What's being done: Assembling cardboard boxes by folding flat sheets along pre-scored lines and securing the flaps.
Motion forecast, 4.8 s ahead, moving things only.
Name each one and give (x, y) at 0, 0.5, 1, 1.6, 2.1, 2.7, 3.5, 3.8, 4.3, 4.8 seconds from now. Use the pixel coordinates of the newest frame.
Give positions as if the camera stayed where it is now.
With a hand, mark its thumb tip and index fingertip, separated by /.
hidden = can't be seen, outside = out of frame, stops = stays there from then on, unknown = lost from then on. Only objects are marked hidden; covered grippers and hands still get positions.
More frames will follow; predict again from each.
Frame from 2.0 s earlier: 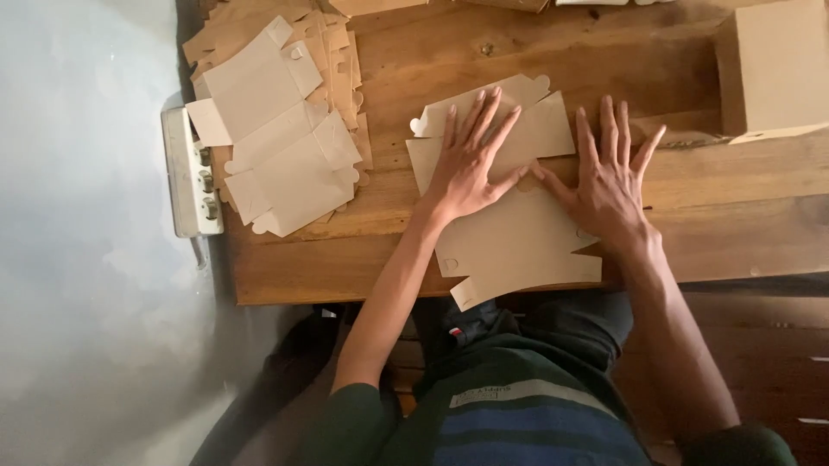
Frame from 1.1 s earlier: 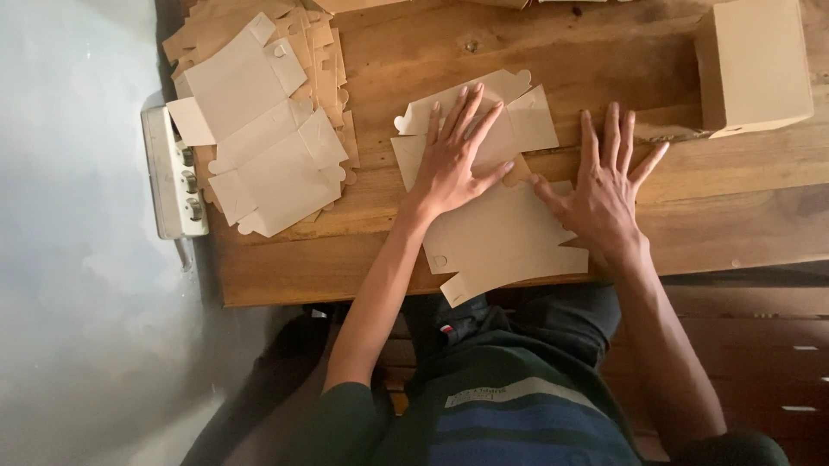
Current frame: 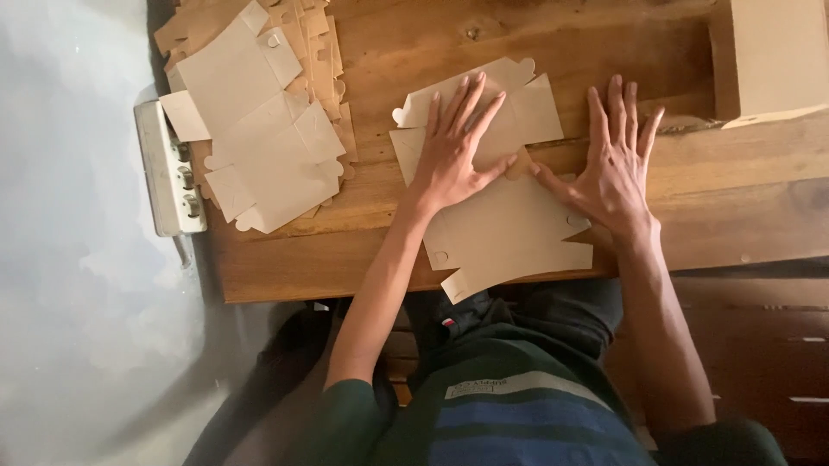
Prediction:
flat die-cut cardboard box blank: (490, 177) (496, 181) (494, 184) (498, 179) (496, 181) (498, 179) (499, 178) (498, 180) (494, 179) (506, 173)
left hand: (513, 157)/(499, 91) (520, 167)/(506, 90) (509, 176)/(491, 89) (510, 167)/(499, 85) (507, 167)/(498, 85) (512, 169)/(500, 85) (512, 172)/(501, 88) (511, 170)/(502, 88) (436, 151)/(432, 134) (465, 224)/(450, 192)
right hand: (534, 170)/(601, 85) (543, 179)/(619, 98) (525, 161)/(597, 73) (537, 166)/(603, 84) (542, 182)/(605, 112) (526, 152)/(575, 66) (546, 183)/(600, 104) (548, 188)/(608, 118) (526, 161)/(558, 107) (497, 188)/(531, 132)

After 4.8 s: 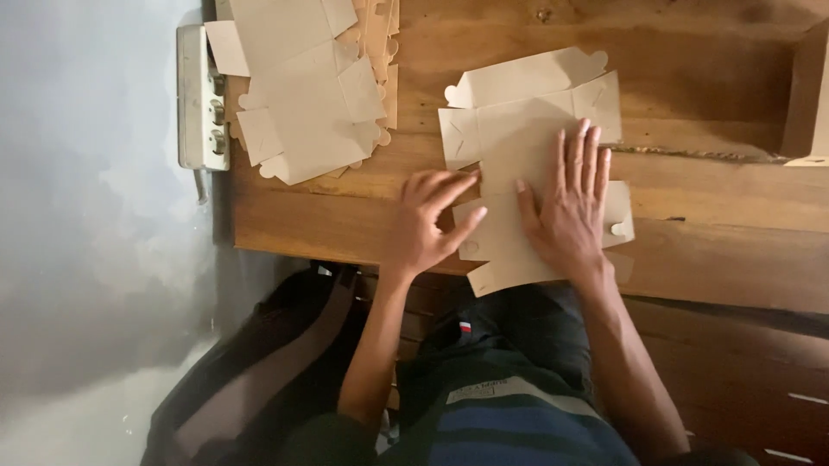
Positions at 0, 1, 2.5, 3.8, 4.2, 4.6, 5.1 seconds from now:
left hand: (484, 214)/(474, 179) (484, 160)/(477, 134) (487, 203)/(478, 130) (496, 160)/(473, 100) (488, 186)/(460, 126) (484, 188)/(439, 146) (488, 152)/(437, 112)
right hand: (523, 183)/(569, 131) (504, 185)/(574, 131) (487, 159)/(566, 98) (499, 176)/(561, 118) stops

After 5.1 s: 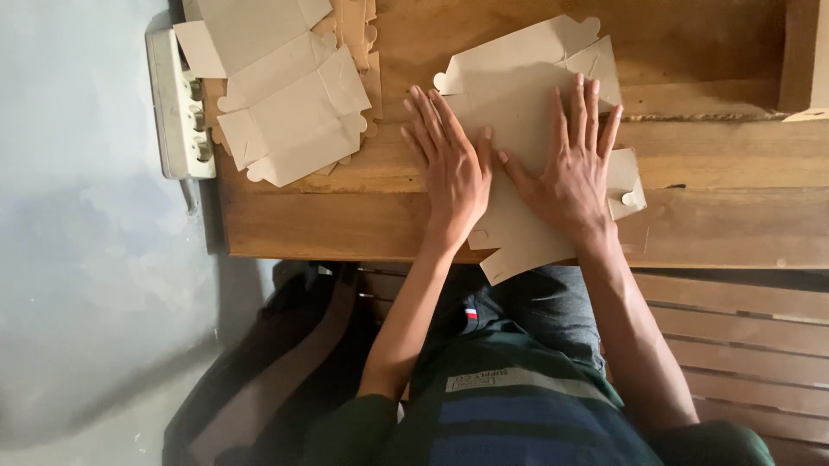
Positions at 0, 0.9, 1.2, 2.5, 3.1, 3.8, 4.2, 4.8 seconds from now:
left hand: (488, 129)/(431, 92) (488, 167)/(430, 130) (485, 140)/(425, 104) (487, 152)/(432, 110) (490, 150)/(439, 109) (487, 149)/(432, 108) (488, 140)/(433, 98) (482, 174)/(427, 132)

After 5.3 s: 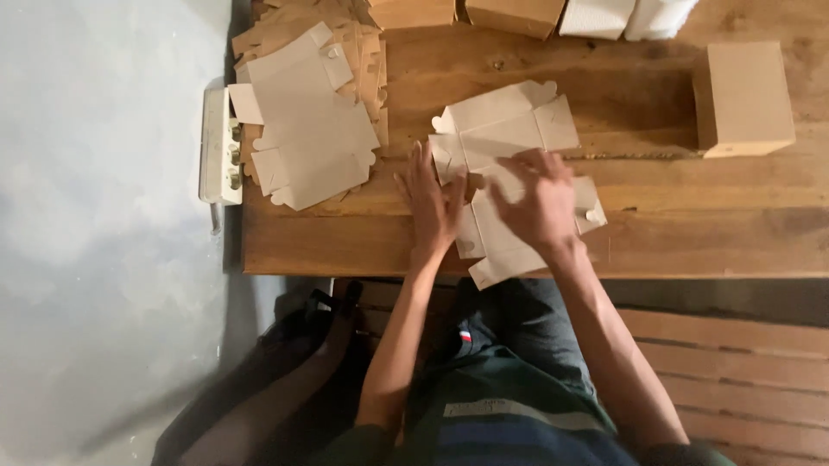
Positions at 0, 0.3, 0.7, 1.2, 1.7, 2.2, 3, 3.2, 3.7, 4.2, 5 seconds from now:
flat die-cut cardboard box blank: (516, 181) (516, 183) (479, 187) (499, 190) stops
left hand: (464, 172)/(425, 140) (416, 174)/(411, 151) (392, 196)/(391, 163) (422, 179)/(435, 170) (440, 196)/(387, 164) (520, 221)/(516, 176) stops
right hand: (493, 183)/(500, 159) (464, 187)/(467, 179) (511, 175)/(510, 169) (579, 166)/(566, 168) (549, 172)/(556, 159) (543, 189)/(538, 175) (529, 170)/(588, 112) (516, 152)/(575, 89) (519, 156)/(574, 96) (549, 199)/(603, 149) (527, 165)/(587, 109)

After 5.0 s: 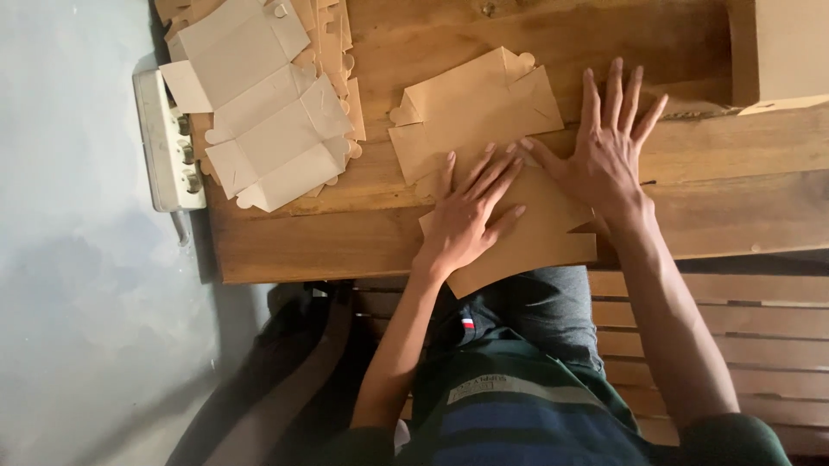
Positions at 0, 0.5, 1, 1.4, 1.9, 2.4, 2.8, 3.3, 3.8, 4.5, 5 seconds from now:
right hand: (527, 145)/(598, 69) (519, 137)/(589, 57) (547, 178)/(615, 114) (544, 179)/(620, 118) (520, 140)/(602, 65) (531, 150)/(609, 78) (551, 186)/(614, 119) (530, 155)/(607, 85) (509, 122)/(584, 40) (546, 180)/(606, 107) (531, 159)/(596, 91)

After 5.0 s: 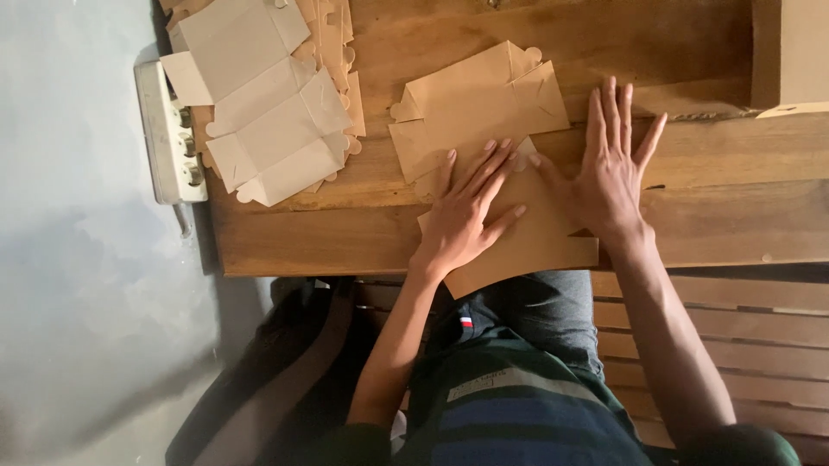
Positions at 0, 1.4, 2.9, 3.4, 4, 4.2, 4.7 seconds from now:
left hand: (522, 211)/(512, 153) (460, 209)/(438, 175) (449, 168)/(428, 101) (448, 190)/(432, 102) (452, 196)/(428, 104) (450, 172)/(430, 102) (453, 173)/(430, 105)
right hand: (533, 160)/(603, 91) (456, 157)/(492, 83) (458, 178)/(478, 93) (464, 175)/(478, 94) stops

